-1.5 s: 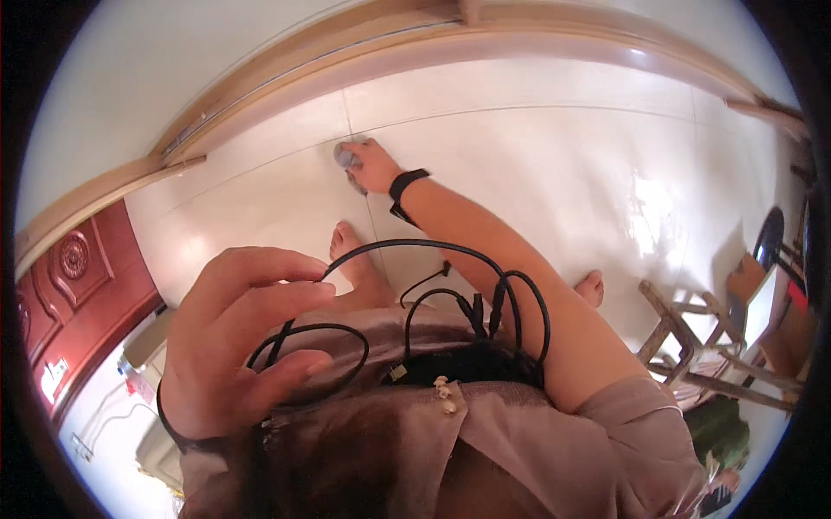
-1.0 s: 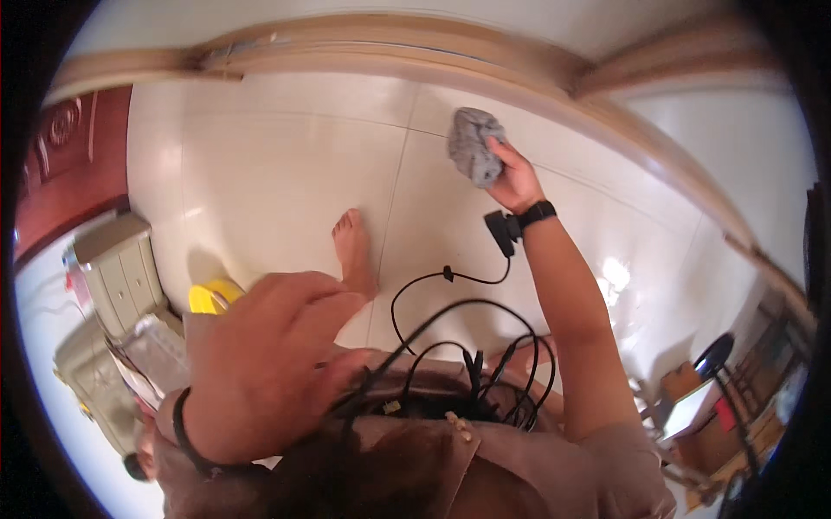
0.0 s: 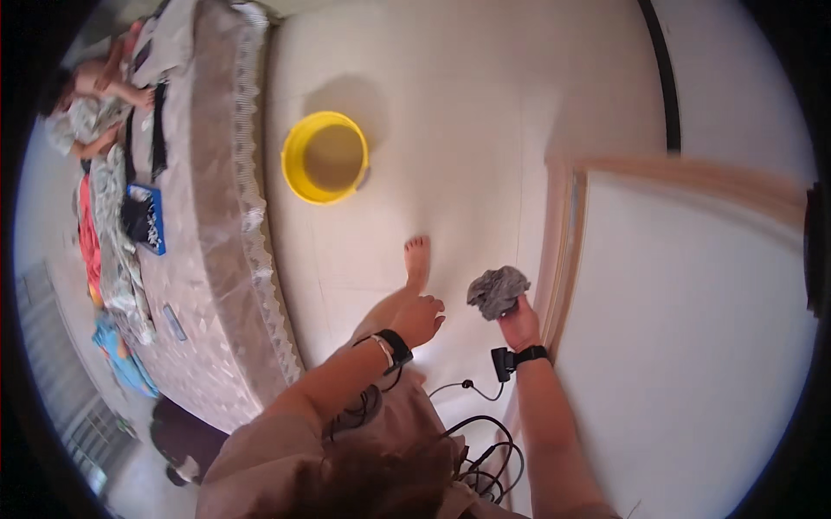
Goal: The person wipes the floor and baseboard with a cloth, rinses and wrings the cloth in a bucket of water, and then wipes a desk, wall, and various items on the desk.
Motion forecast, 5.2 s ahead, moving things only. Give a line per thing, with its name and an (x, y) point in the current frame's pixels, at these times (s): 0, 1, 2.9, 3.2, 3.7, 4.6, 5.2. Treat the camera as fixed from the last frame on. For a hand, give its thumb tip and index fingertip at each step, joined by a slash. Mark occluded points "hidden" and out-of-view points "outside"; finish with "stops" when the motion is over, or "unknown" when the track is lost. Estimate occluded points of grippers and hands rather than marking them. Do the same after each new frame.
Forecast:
gray cleaning cloth: (496, 292) (357, 165) hidden hidden (344, 174) stops
small worn wooden chair: (396, 458) (396, 458) (396, 458) (400, 456) (417, 449) (492, 434) (464, 450)
left hand: (440, 316)/(440, 307) (312, 351)/(323, 344) (457, 509)/(474, 503) (436, 501)/(450, 492) (461, 489)/(469, 481) (572, 466)/(577, 468) (356, 448)/(356, 447)
right hand: (521, 285)/(507, 276) (361, 138)/(367, 140) (307, 275)/(308, 256) (335, 338)/(333, 325) (328, 345)/(327, 333) (370, 310)/(372, 298) (383, 214)/(371, 196)

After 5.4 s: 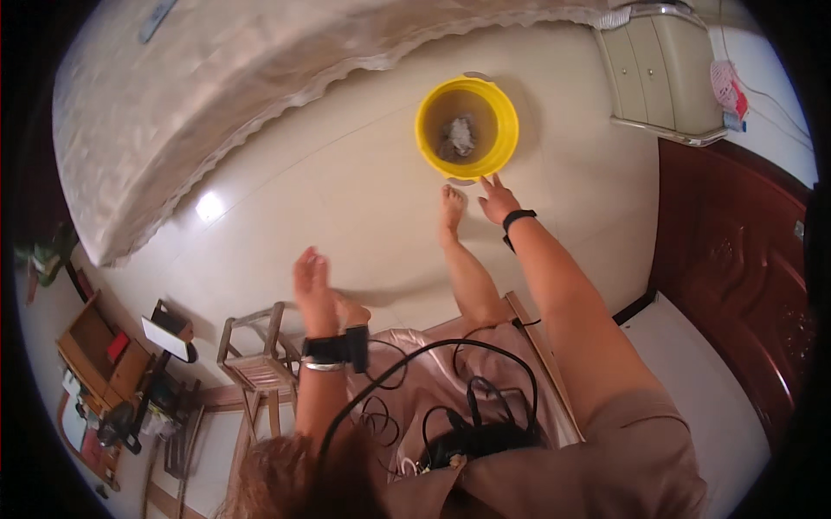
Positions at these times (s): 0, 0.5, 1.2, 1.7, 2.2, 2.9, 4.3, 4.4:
gray cleaning cloth: (458, 136) (458, 136) (463, 127) (467, 135) (478, 120) (491, 143) (482, 143) (483, 144)
left hand: (319, 261)/(310, 249) (462, 195)/(453, 191) (434, 180)/(428, 177) (445, 172)/(436, 169) (448, 154)/(443, 158) (476, 134)/(481, 142) (475, 141)/(467, 138) (474, 142)/(466, 140)
right hand: (479, 197)/(482, 173) (462, 159)/(461, 138) (455, 156)/(458, 144) (463, 160)/(467, 144) (475, 141)/(471, 137) (496, 146)/(506, 131) (485, 131)/(477, 140) (487, 131)/(479, 139)

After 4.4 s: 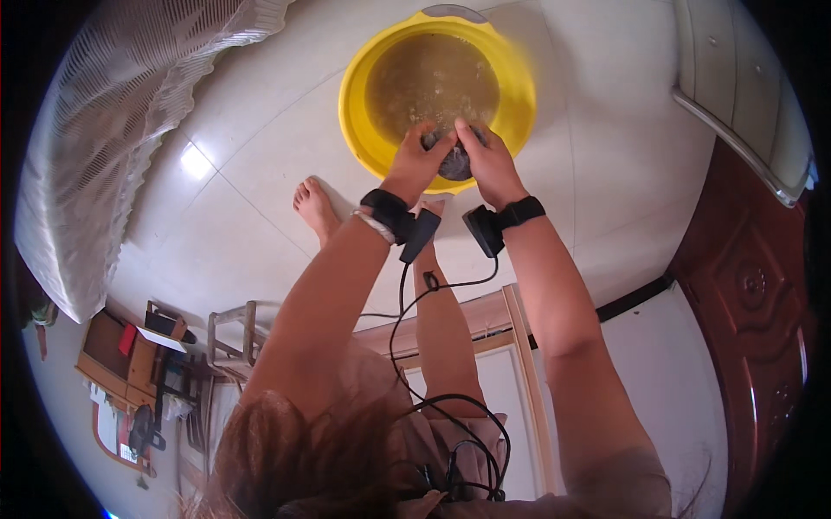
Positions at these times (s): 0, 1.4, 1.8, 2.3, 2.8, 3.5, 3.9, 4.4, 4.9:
gray cleaning cloth: (451, 152) hidden hidden hidden (431, 156) (365, 191) (290, 259) (174, 411) (217, 491)
left hand: (443, 132)/(433, 123) (459, 195)/(459, 159) (444, 151)/(436, 132) (431, 156)/(426, 141) (414, 167)/(411, 151) (355, 221)/(333, 187) (303, 288)/(277, 261) (179, 408)/(182, 404) (214, 486)/(216, 482)
right hand: (464, 117)/(451, 128) (435, 169)/(421, 128) (441, 140)/(443, 138) (428, 156)/(428, 149) (434, 165)/(425, 122) (472, 156)/(467, 145) (420, 225)/(427, 213) (191, 433)/(190, 420) (108, 475)/(104, 467)

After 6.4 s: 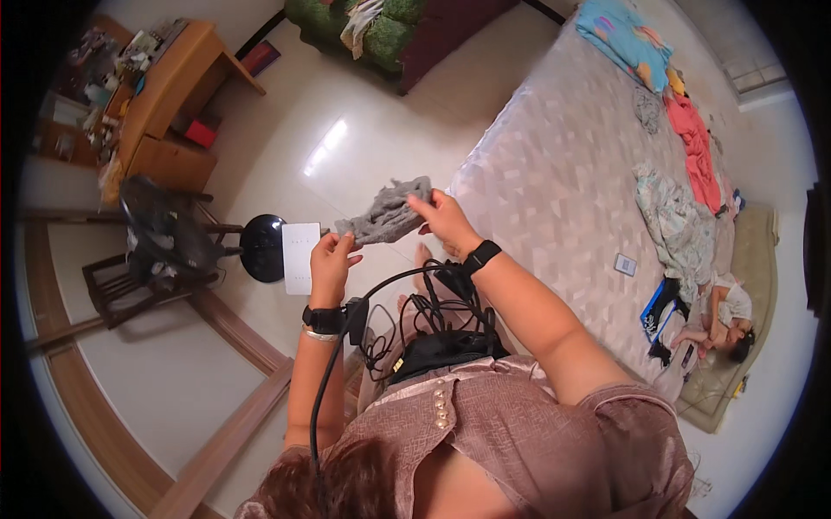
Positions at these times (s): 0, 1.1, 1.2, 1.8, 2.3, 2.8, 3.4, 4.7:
gray cleaning cloth: (387, 215) (492, 92) (495, 84) (504, 36) (495, 38) (497, 71) (499, 81) (458, 66)
left hand: (349, 230)/(352, 236) (379, 34)/(376, 38) (394, 27)/(391, 30) (496, 40)/(489, 39) (500, 38)/(491, 40) (496, 77)/(491, 79) (498, 92)/(507, 87) (450, 70)/(455, 67)
right hand: (409, 194)/(409, 198) (514, 80)/(508, 84) (515, 77)/(510, 81) (515, 33)/(512, 38) (551, 51)/(544, 50) (558, 51)/(545, 48) (555, 46)/(542, 47) (559, 54)/(547, 55)

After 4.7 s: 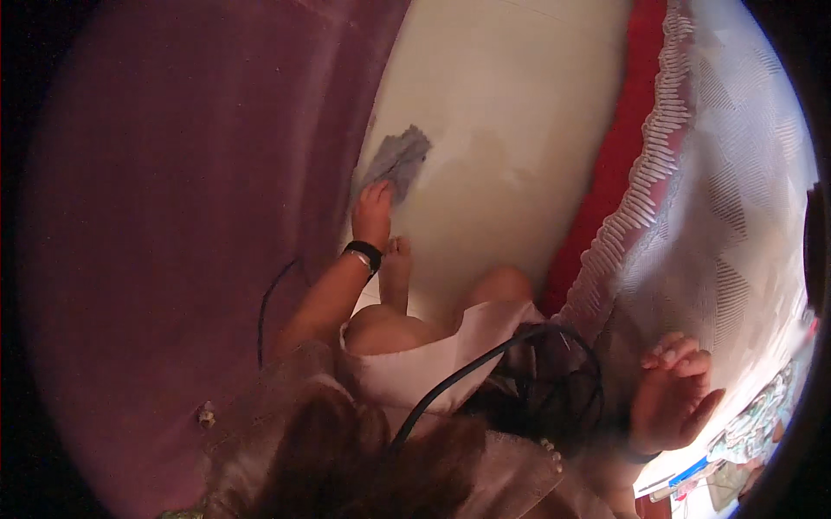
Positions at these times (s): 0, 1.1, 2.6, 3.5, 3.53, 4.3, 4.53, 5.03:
gray cleaning cloth: (396, 163) (363, 229) (457, 116) (547, 205) (554, 197) (501, 127) (463, 91) (424, 215)
left hand: (381, 199)/(389, 176) (374, 250)/(357, 230) (466, 146)/(482, 122) (540, 238)/(561, 232) (548, 223)/(567, 215) (489, 129)/(492, 116) (459, 88)/(445, 81) (395, 169)/(429, 174)
right hand: (723, 388)/(678, 373) (731, 391)/(683, 384) (708, 406)/(649, 382) (707, 423)/(646, 396) (707, 422)/(645, 399) (717, 409)/(645, 381) (711, 416)/(644, 386) (718, 289)/(669, 272)

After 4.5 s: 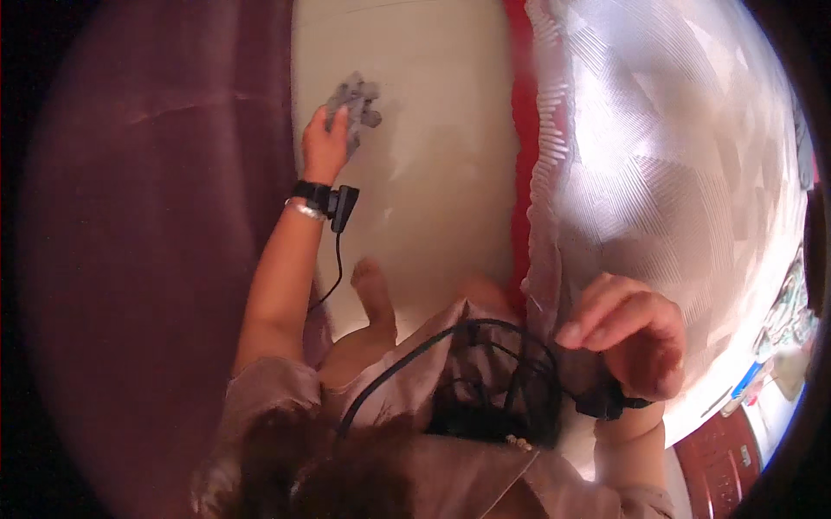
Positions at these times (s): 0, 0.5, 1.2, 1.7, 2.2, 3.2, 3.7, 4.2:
gray cleaning cloth: (353, 108) (347, 238) outside (320, 507) (421, 516) outside outside (414, 514)
left hand: (346, 108)/(336, 105) (301, 209)/(341, 199) outside (324, 512)/(322, 505) outside/(425, 518) outside outside outside/(414, 517)
right hand: (693, 364)/(589, 345) (664, 194)/(587, 201) outside outside outside outside stops

